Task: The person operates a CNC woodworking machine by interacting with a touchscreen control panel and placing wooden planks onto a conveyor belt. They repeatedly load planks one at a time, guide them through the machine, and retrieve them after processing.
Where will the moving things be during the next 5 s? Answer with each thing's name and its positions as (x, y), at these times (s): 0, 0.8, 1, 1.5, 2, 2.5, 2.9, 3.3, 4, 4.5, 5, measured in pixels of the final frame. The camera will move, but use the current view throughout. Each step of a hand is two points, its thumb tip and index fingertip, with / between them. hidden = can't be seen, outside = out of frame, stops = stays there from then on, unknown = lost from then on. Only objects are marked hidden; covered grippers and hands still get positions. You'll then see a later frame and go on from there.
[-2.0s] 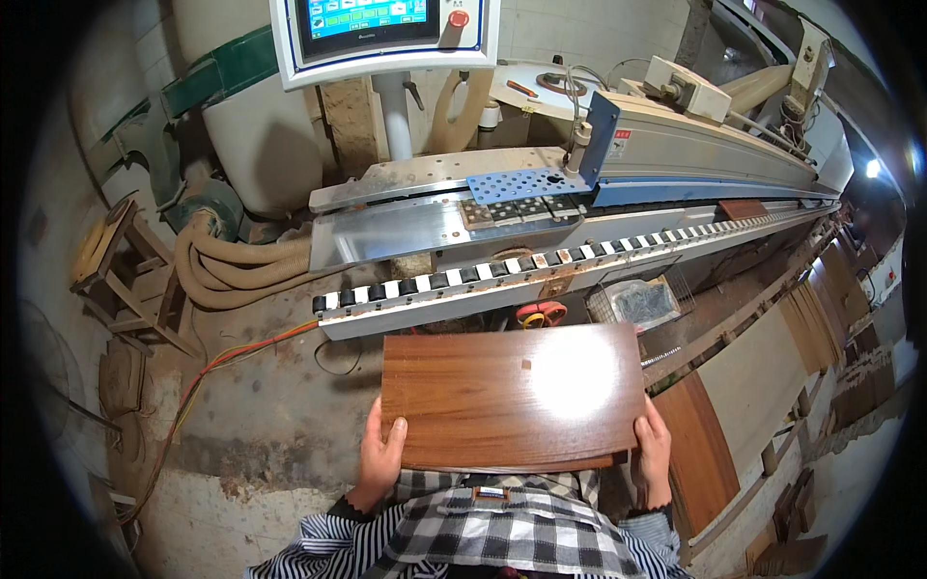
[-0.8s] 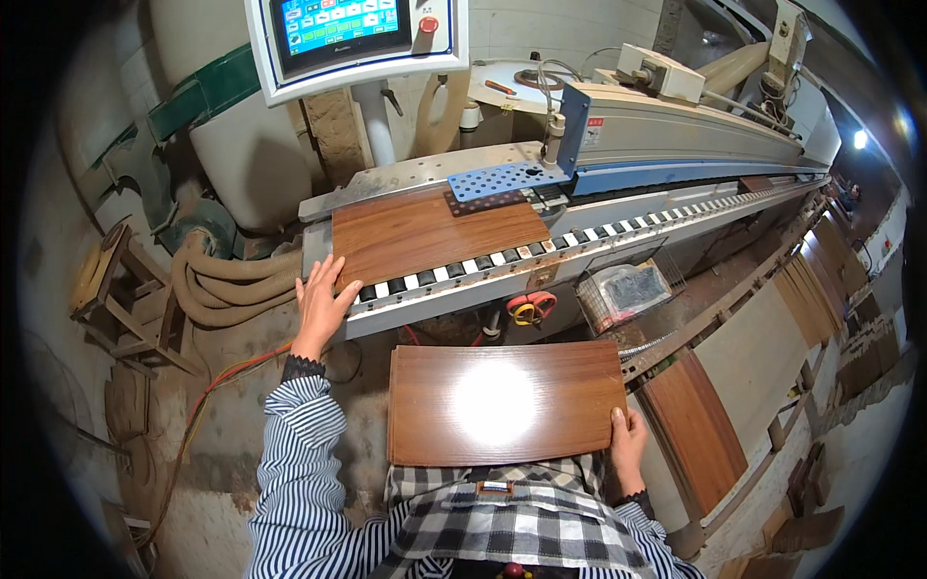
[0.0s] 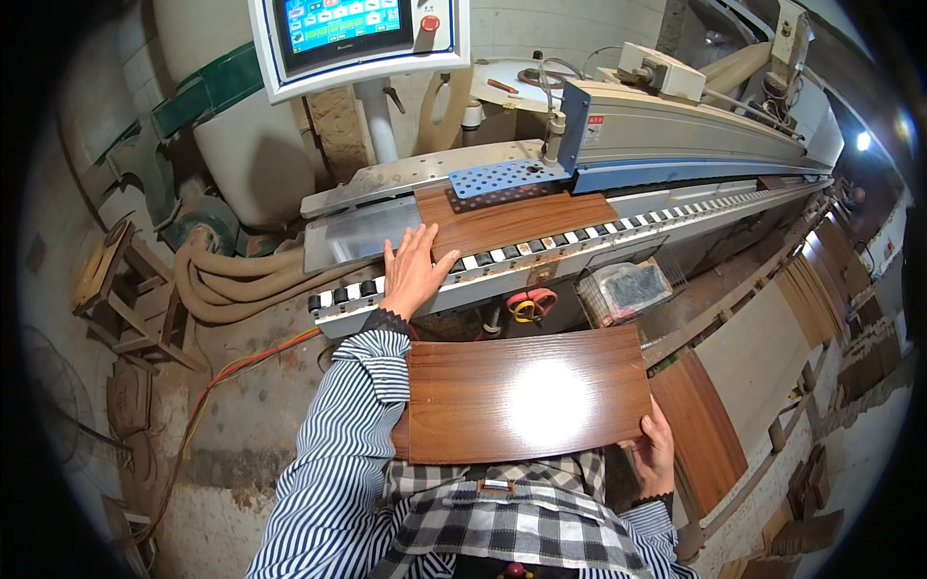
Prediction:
brown wood-grain plank: (514, 219) (771, 183) stops
brown wood-grain plank: (524, 395) (439, 271) (422, 247) (431, 230) (429, 231) (429, 231) (429, 229) (440, 228) (468, 225) (713, 189) (713, 189)
brown wood-grain plank: hidden (486, 398) (486, 398) (502, 398) (506, 394) (506, 395) (506, 395) (506, 395) (506, 395) (501, 390) (472, 287)
left hand: (453, 253)/(432, 228) (369, 329)/(356, 292) (364, 300)/(348, 271) (371, 277)/(341, 247) (369, 279)/(342, 251) (361, 282)/(342, 254) (354, 285)/(340, 259) unknown
right hand: (645, 417)/(640, 391) (575, 296)/(565, 280) (597, 324)/(596, 304) (608, 406)/(619, 400) (626, 402)/(621, 390) (622, 406)/(613, 399) (621, 407)/(613, 400) unknown

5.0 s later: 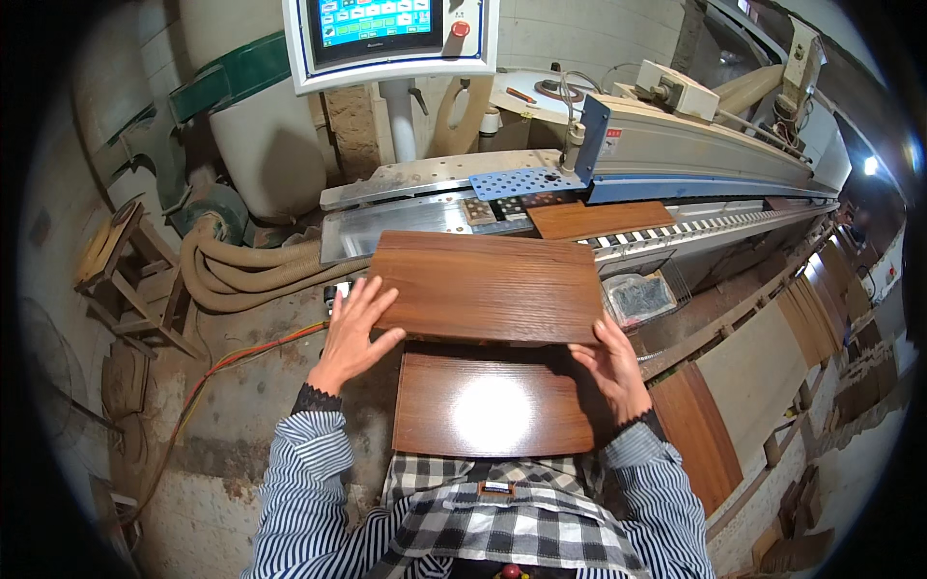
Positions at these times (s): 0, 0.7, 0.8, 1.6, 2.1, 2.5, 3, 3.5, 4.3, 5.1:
brown wood-grain plank: (487, 288) (455, 230) (455, 230) (456, 230) (461, 228) (464, 227) (468, 229) (482, 225) (774, 203) (774, 203)
brown wood-grain plank: (500, 402) (506, 401) (508, 400) (511, 396) (511, 397) (511, 397) (511, 398) (510, 397) (529, 373) (459, 260)
left hand: (401, 334)/(393, 292) (396, 273)/(372, 242) (396, 273)/(368, 242) (392, 273)/(363, 242) (375, 278)/(356, 247) (372, 278)/(356, 250) (372, 278)/(357, 251) (387, 273)/(373, 245) (413, 266)/(408, 238) (377, 298)/(361, 266)
right hand: (599, 323)/(591, 304) (605, 417)/(615, 410) (612, 413)/(616, 414) (621, 412)/(614, 405) (620, 412)/(612, 405) (620, 412)/(613, 406) (620, 413)/(613, 405) (618, 414)/(612, 405) (645, 409)/(637, 387) (616, 367)/(612, 353)

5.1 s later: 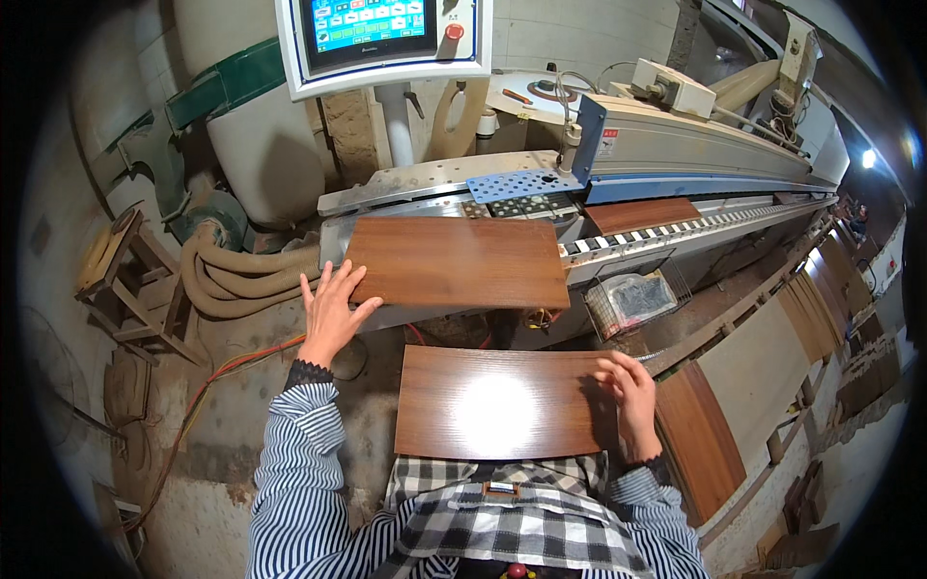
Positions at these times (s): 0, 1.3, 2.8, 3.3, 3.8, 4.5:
brown wood-grain plank: (458, 263) hidden (454, 236) (474, 232) (541, 225) (613, 217)
brown wood-grain plank: (505, 402) (516, 405) (513, 404) (512, 404) (519, 400) (470, 289)
right hand: (617, 368)/(613, 353) (630, 415)/(626, 423) (620, 417)/(612, 415) (618, 420)/(611, 416) (625, 427)/(619, 406) (588, 329)/(573, 314)

